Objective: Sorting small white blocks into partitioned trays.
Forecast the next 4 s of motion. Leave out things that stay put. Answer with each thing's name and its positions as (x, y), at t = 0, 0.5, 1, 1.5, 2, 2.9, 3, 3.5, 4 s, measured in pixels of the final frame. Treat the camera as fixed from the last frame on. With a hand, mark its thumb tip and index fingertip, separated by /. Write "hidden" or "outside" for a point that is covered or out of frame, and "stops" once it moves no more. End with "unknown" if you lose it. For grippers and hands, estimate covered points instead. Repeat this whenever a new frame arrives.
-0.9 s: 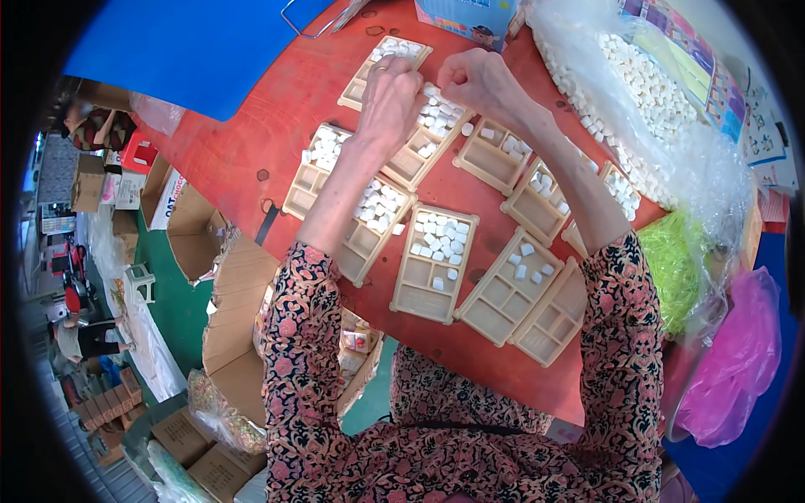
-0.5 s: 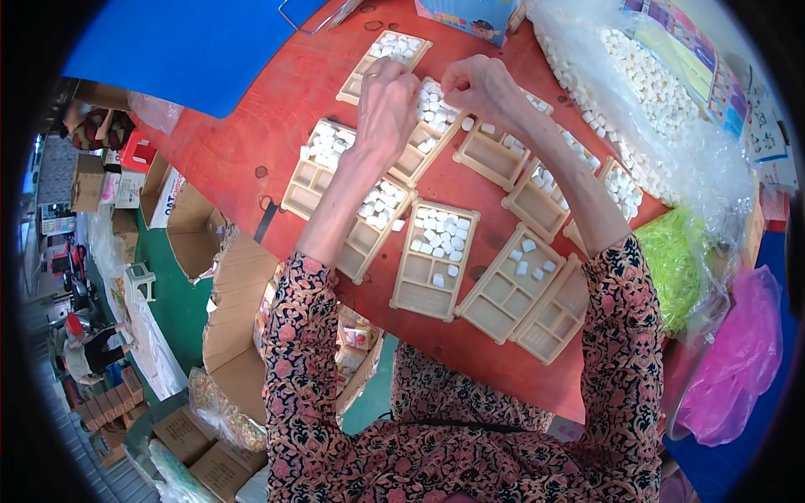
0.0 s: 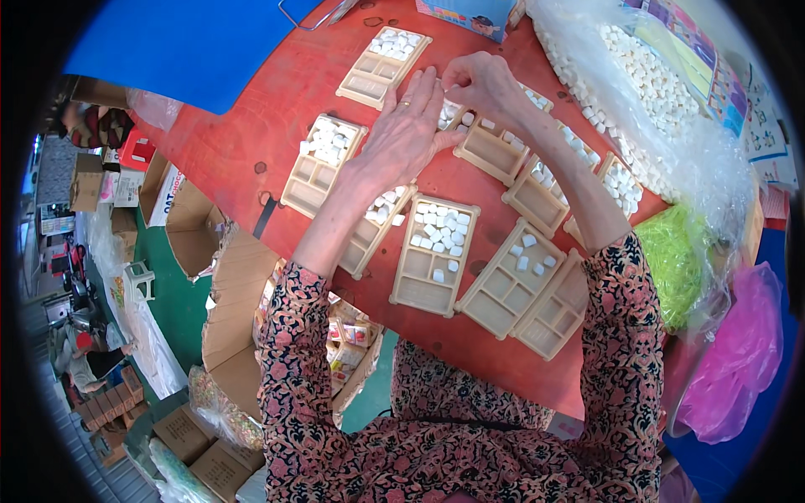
small white block: (468, 118) (468, 118) (502, 165) (535, 220) (565, 281) hidden hidden hidden hidden
right hand: (452, 88)/(452, 83) (479, 106)/(480, 106) (476, 148)/(484, 137) (471, 154)/(477, 151) (559, 266)/(568, 264) (601, 325)/(598, 312) (597, 307)/(593, 296) (685, 157)/(683, 144) (667, 130)/(671, 123)

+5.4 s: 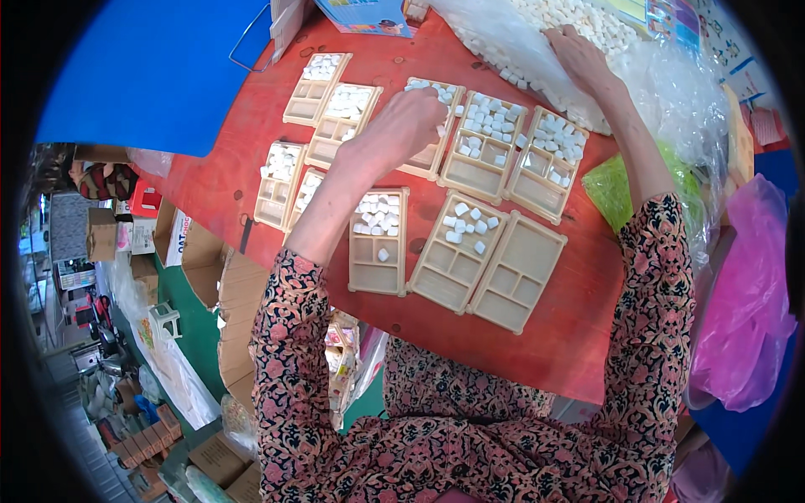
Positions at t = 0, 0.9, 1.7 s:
small white block: (441, 130) (483, 198) hidden
left hand: (427, 129)/(431, 124) (473, 198)/(472, 188) (400, 138)/(408, 127)

